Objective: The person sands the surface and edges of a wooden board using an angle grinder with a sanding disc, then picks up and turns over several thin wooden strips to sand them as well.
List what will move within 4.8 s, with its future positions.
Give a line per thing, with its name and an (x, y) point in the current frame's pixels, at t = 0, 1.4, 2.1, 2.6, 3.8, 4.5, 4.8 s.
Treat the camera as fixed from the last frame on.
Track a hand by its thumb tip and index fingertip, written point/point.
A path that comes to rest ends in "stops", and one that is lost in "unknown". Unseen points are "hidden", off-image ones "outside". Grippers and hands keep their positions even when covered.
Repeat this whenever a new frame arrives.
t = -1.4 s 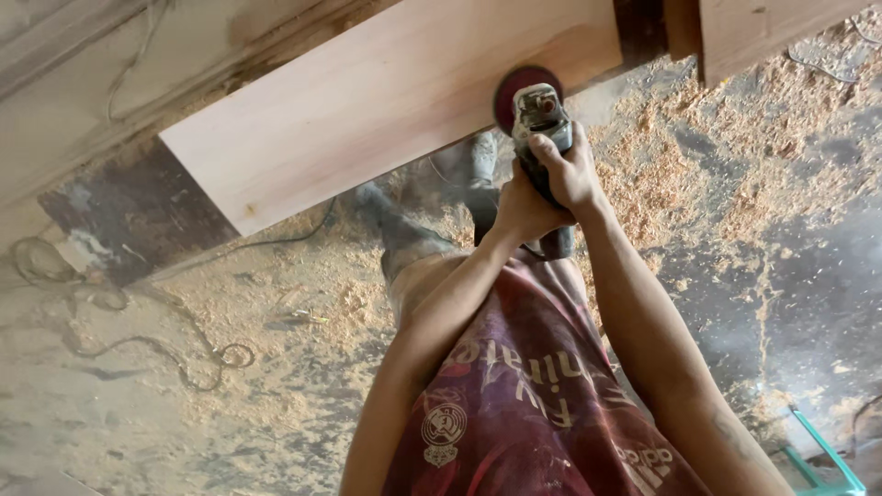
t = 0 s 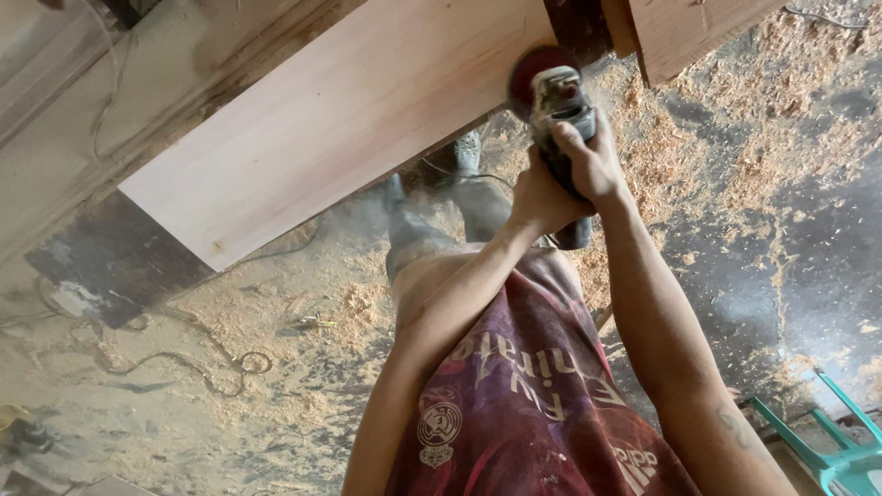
angle grinder with red sanding disc: (562, 132) (556, 132) (366, 176) (505, 115) (429, 142) (515, 121) (527, 96)
left hand: (600, 198)/(548, 148) (588, 199)/(540, 149) (441, 238)/(395, 183) (545, 186)/(496, 123) (483, 201)/(440, 145) (559, 193)/(515, 123) (562, 165)/(528, 106)
right hand: (560, 129)/(568, 104) (555, 133)/(568, 107) (351, 189)/(380, 156) (495, 105)/(512, 95) (413, 143)/(445, 118) (508, 122)/(510, 112) (525, 86)/(541, 75)

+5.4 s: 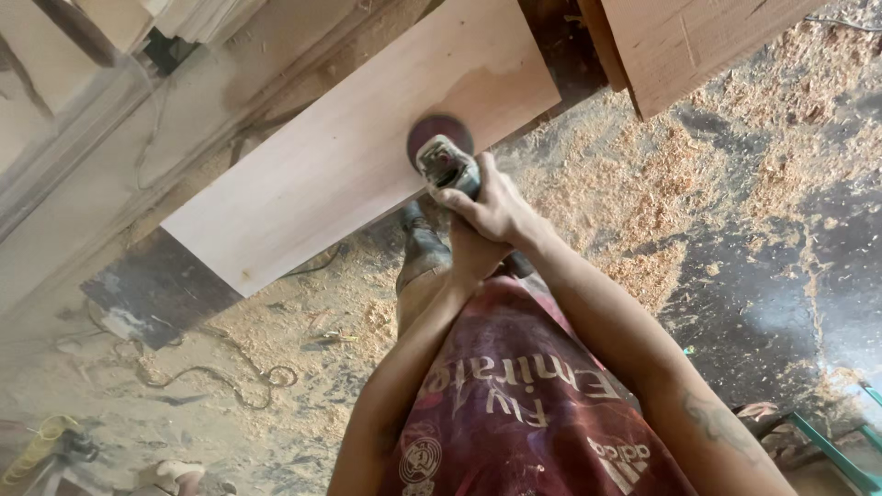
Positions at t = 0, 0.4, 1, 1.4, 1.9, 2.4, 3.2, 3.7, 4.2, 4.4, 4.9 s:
angle grinder with red sanding disc: (455, 179) (560, 122) (461, 200) (537, 173) (458, 216) (445, 211) (574, 174) (574, 239) (576, 225) stops
pale wooden board: (369, 149) (369, 149) (369, 149) (369, 149) (369, 149) (369, 149) (369, 149) (369, 149) (388, 29) (349, 57) (423, 103)
left hand: (523, 224)/(493, 185) (590, 195)/(548, 128) (504, 221)/(491, 197) (580, 233)/(534, 181) (502, 275)/(463, 222) (503, 261)/(467, 214) (559, 250)/(535, 186) (299, 125)/(236, 26) (275, 131)/(206, 74) (242, 170)/(202, 162) (365, 247)/(334, 201)
right hand: (452, 190)/(476, 162) (554, 109)/(566, 96) (455, 213)/(475, 171) (534, 175)/(547, 155) (449, 224)/(457, 194) (432, 225)/(455, 185) (549, 189)/(572, 154) (551, 235)/(590, 218) (552, 218)/(593, 208) (548, 211)/(586, 193) (550, 215)/(582, 194)

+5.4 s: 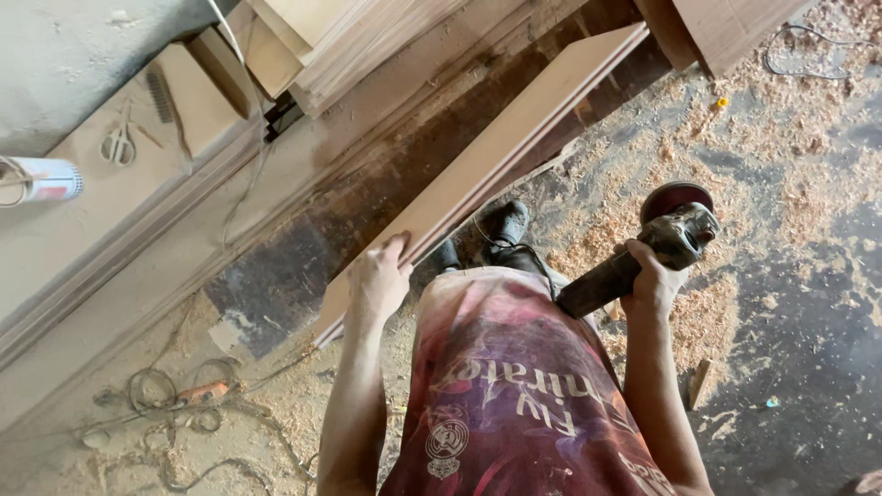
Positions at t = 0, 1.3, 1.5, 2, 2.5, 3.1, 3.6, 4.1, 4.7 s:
angle grinder with red sanding disc: (653, 251) (673, 222) (667, 213) (664, 217) (691, 193) (671, 211) (682, 258) (686, 256) (694, 310)
pale wooden board: (475, 179) (409, 174) (419, 166) (418, 177) (404, 119) outside outside outside outside
orange-brown wooden board: (737, 22) (737, 22) (737, 22) (737, 22) (737, 22) (737, 22) (737, 22) (737, 22) outside
left hand: (410, 264)/(406, 234) (328, 253)/(316, 265) (326, 314)/(310, 339) (360, 318)/(362, 309) (392, 285)/(380, 255) (315, 82)/(314, 67) outside (552, 16)/(552, 15) (670, 101)/(662, 109)
right hand: (635, 242)/(662, 232) (673, 204)/(668, 204) (663, 195)/(660, 194) (668, 198)/(659, 197) (699, 170)/(686, 173) (676, 189)/(668, 193) (689, 236)/(683, 232) (690, 247)/(694, 243) (699, 300)/(700, 299)

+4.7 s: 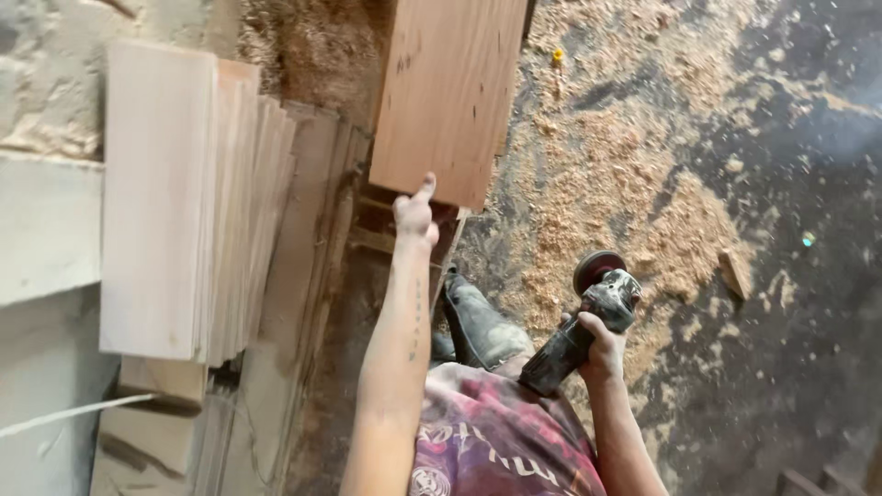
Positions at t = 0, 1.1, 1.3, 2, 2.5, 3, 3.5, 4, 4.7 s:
angle grinder with red sanding disc: (588, 324) (528, 272) (541, 270) (593, 274) (602, 273) (533, 250) (512, 255) (512, 279) (511, 279)
orange-brown wooden board: (448, 85) (321, 405) (292, 429) outside (279, 345) (308, 371) (316, 347) (324, 334) (281, 299)
left hand: (430, 178)/(434, 178) outside outside outside outside outside (303, 487)/(308, 478) (298, 470)/(304, 460) (267, 426)/(274, 430)
right hand: (583, 318)/(589, 304) (515, 272)/(516, 252) (531, 266)/(531, 250) (587, 263)/(591, 253) (597, 260)/(594, 255) (525, 241)/(522, 231) (503, 249)/(498, 239) (496, 273)/(499, 257) (496, 282)/(500, 260)

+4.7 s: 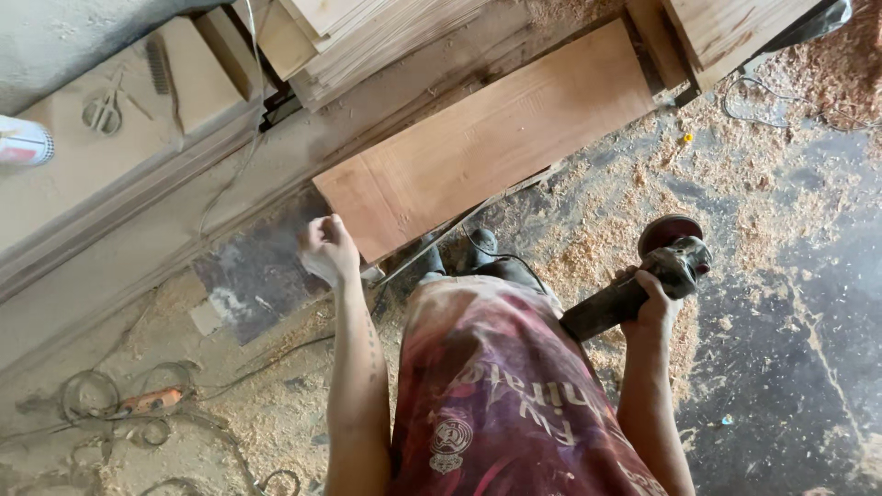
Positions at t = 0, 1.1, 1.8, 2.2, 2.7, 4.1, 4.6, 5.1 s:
angle grinder with red sanding disc: (648, 282) (507, 171) (413, 242) (460, 211) (504, 181) (442, 208) (464, 199) (537, 146)
orange-brown wooden board: (489, 138) (468, 173) (464, 154) stops
left hand: (333, 216)/(331, 224) (374, 270)/(357, 277) (476, 259)/(415, 252) (523, 232)/(468, 222) (566, 209)/(507, 199) (503, 234)/(448, 223) (530, 224)/(469, 214) (600, 186)/(537, 168)
right hand: (640, 274)/(646, 265) (514, 147)/(492, 159) (399, 250)/(402, 235) (440, 215)/(442, 208) (482, 180)/(485, 176) (426, 215)/(433, 203) (443, 203)/(445, 196) (522, 144)/(524, 138)

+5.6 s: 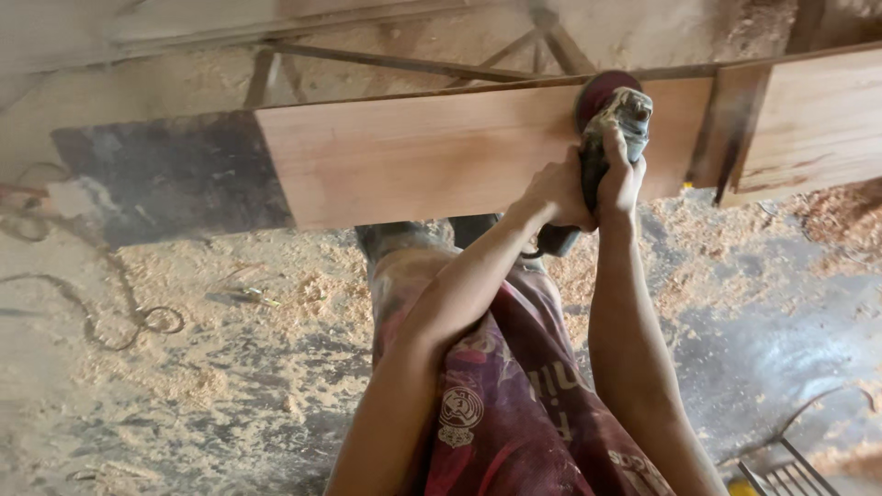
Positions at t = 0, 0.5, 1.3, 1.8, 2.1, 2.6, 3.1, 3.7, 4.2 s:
angle grinder with red sanding disc: (606, 149) (418, 152) (456, 150) (508, 159) (408, 146) (413, 149) (460, 144) (469, 136) (430, 125)
left hand: (590, 229)/(570, 159) (455, 224)/(407, 168) (490, 227)/(444, 167) (509, 239)/(482, 167) (436, 222)/(395, 160) (456, 214)/(414, 155) (469, 219)/(440, 156) (493, 210)/(454, 148) (468, 197)/(426, 137)
right hand: (613, 134)/(604, 131) (399, 151)/(403, 137) (442, 138)/(443, 135) (509, 141)/(506, 136) (403, 135)/(407, 127) (401, 140)/(421, 129) (459, 127)/(463, 120) (465, 117)/(475, 111) (423, 112)/(439, 108)

